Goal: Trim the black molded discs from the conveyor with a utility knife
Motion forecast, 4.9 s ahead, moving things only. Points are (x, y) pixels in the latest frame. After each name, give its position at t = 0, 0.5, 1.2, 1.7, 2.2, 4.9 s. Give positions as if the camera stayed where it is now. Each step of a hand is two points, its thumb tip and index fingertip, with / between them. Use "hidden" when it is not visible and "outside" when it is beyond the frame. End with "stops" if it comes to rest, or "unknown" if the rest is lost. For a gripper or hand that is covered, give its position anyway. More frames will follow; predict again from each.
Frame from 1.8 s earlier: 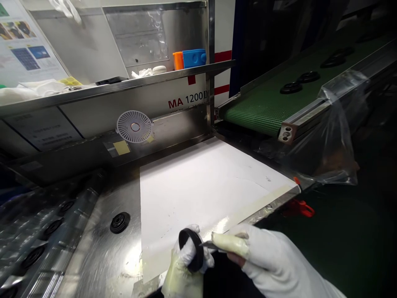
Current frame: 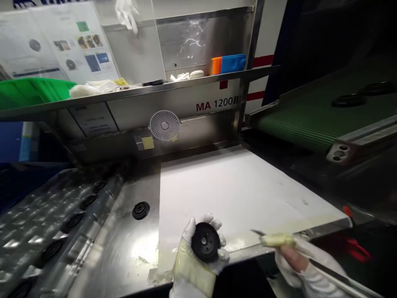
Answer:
utility knife: hidden (281, 280) (287, 288) (286, 286) (282, 282) (228, 202)
black molded disc: (205, 242) (212, 253) (213, 259) (213, 261) (213, 258) (124, 218)
black molded disc: (348, 101) (348, 101) (348, 101) (348, 101) (348, 101) (204, 224)
left hand: (194, 217)/(206, 216) (203, 223)/(209, 227) (207, 232)/(214, 232) (209, 233)/(214, 235) (206, 230)/(210, 231) (202, 205)/(203, 200)

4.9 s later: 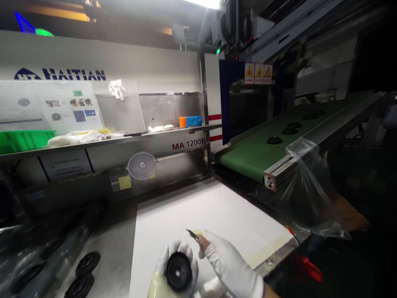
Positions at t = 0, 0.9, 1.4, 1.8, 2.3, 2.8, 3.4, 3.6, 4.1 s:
utility knife: (195, 237) (194, 284) (188, 290) (191, 279) (187, 288) (186, 294) (187, 296) (194, 287) (193, 289)
black molded disc: (179, 272) (180, 274) (177, 273) (175, 277) (176, 277) (177, 275) (177, 278) stops
left hand: (176, 246)/(177, 240) (175, 249)/(175, 251) (169, 249)/(168, 249) (169, 256)/(171, 245) (170, 257)/(173, 240) (169, 253)/(168, 243) (171, 256)/(171, 244) (172, 256)/(174, 248) (173, 259)/(177, 244)
right hand: (198, 239)/(198, 249) (196, 287)/outside (192, 290)/outside (194, 284)/(196, 296) (192, 288)/outside (190, 295)/outside (192, 296)/outside (200, 291)/outside (198, 294)/outside

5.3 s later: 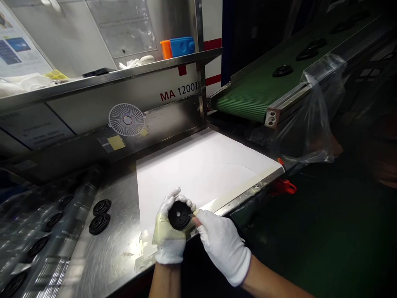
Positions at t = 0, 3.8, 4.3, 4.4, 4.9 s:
utility knife: (193, 216) (183, 181) (189, 197) (190, 197) (190, 205)
black molded disc: (179, 215) (99, 231) stops
black molded disc: (282, 71) hidden (176, 204) stops
right hand: (197, 219)/(199, 227) (187, 185)/(188, 185) (192, 198)/(196, 205) (193, 198)/(197, 205) (192, 206)/(195, 213)

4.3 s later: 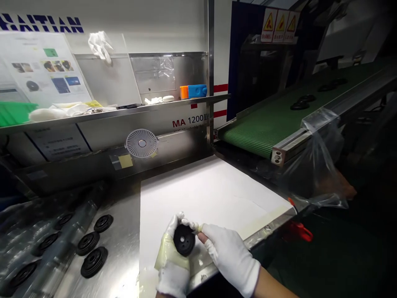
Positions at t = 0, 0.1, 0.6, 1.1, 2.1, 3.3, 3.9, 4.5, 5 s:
utility knife: (197, 233) (198, 233) (197, 242) (196, 246) (195, 245) (201, 244) (202, 244) (203, 246) (202, 250)
left hand: (180, 218)/(181, 217) (182, 217)/(182, 217) (183, 219)/(179, 217) (180, 225)/(178, 213) (180, 220)/(179, 214) (184, 219)/(181, 217) (185, 223)/(187, 216) (185, 223)/(187, 216) (184, 227)/(185, 217)
right hand: (201, 234)/(204, 243) (201, 234)/(205, 243) (200, 244)/(202, 253) (199, 246)/(200, 255) (200, 249)/(198, 257) (205, 247)/(205, 257) (206, 251)/(205, 258) (207, 253)/(204, 259) (208, 254)/(207, 265)

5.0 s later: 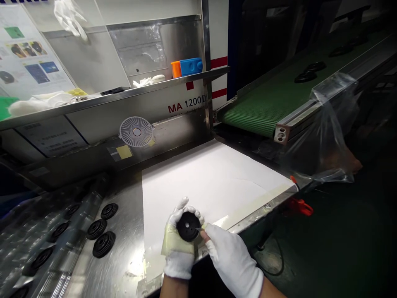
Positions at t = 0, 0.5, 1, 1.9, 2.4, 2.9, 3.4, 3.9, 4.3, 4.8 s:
utility knife: (202, 230) (201, 234) (213, 225) (210, 241) (237, 231) (255, 241) (288, 259) (266, 254) (264, 257) (261, 256)
black molded disc: (189, 226) (189, 226) (185, 224) (188, 222) (195, 222) (198, 226) (204, 248) (205, 251) (208, 249) (205, 246)
left hand: (183, 211)/(184, 201) (183, 212)/(185, 200) (182, 213)/(177, 203) (180, 206)/(179, 202) (178, 205)/(184, 196) (187, 213)/(195, 206) (189, 226)/(208, 222) (191, 227)/(202, 224) (188, 231)/(192, 224) (193, 233)/(197, 223)
right hand: (207, 233)/(207, 243) (205, 235)/(206, 246) (212, 223)/(216, 238) (211, 242)/(215, 249) (229, 228)/(229, 243) unknown

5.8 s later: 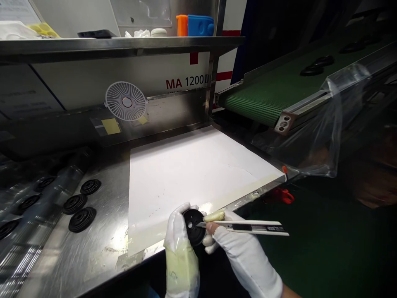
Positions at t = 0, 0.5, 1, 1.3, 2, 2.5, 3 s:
utility knife: (244, 228) (245, 228) (244, 227) (241, 225) (242, 216) (242, 223) (240, 228)
left hand: (178, 215)/(187, 206) (179, 213)/(188, 205) (178, 213)/(186, 205) (177, 214)/(186, 206) (200, 221)/(199, 222) (200, 218)/(197, 221) (200, 220)/(200, 223)
right hand: (208, 219)/(207, 226) (209, 218)/(207, 225) (208, 217)/(207, 224) (208, 216)/(206, 225) (219, 212)/(218, 221) (213, 219)/(216, 227) (213, 228)/(215, 234)

